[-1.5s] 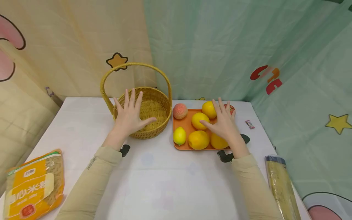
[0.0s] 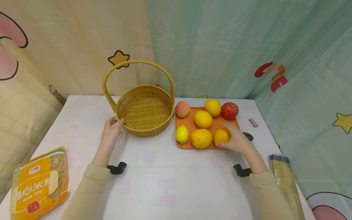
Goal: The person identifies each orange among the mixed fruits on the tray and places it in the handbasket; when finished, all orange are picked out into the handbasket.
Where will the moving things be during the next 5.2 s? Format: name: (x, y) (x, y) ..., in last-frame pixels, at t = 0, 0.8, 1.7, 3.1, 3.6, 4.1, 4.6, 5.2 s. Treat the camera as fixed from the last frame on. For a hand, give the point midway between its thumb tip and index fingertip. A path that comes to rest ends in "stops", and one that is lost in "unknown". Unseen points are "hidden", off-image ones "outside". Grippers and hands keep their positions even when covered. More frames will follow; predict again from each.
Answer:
deep yellow oval orange: (222, 137) (221, 136) (185, 108) (136, 113) stops
right hand: (218, 134) (219, 135) (185, 107) (131, 115) (141, 107) (176, 109) (196, 122) (198, 128)

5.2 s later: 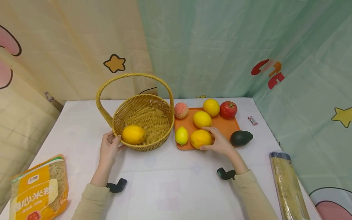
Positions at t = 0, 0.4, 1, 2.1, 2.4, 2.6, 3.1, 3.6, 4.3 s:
large yellow oval orange: (201, 139) (201, 138) (202, 137) (157, 125) (152, 129) (152, 130) (149, 134) stops
right hand: (200, 137) (201, 138) (202, 137) (155, 124) (149, 129) (150, 129) (146, 133) (145, 133) (167, 116)

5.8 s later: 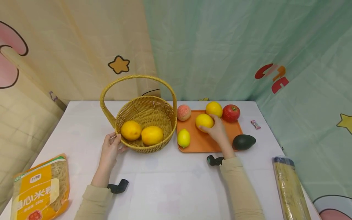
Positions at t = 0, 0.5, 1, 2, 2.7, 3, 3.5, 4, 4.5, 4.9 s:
light yellow orange: (205, 123) (204, 123) (195, 117) (154, 115) (147, 119) stops
right hand: (205, 120) (205, 120) (197, 115) (153, 112) (147, 115) (146, 116) (158, 115) (192, 111) (210, 104) (212, 104)

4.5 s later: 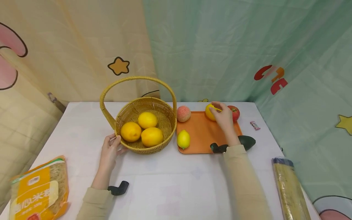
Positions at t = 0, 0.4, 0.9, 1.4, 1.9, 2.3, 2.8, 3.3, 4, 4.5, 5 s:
round yellow orange: (212, 112) (213, 111) (211, 112) (210, 112) (201, 114) (186, 119) (171, 121) (163, 121) stops
right hand: (210, 105) (211, 105) (209, 110) (208, 110) (200, 111) (186, 115) (170, 118) (160, 118) stops

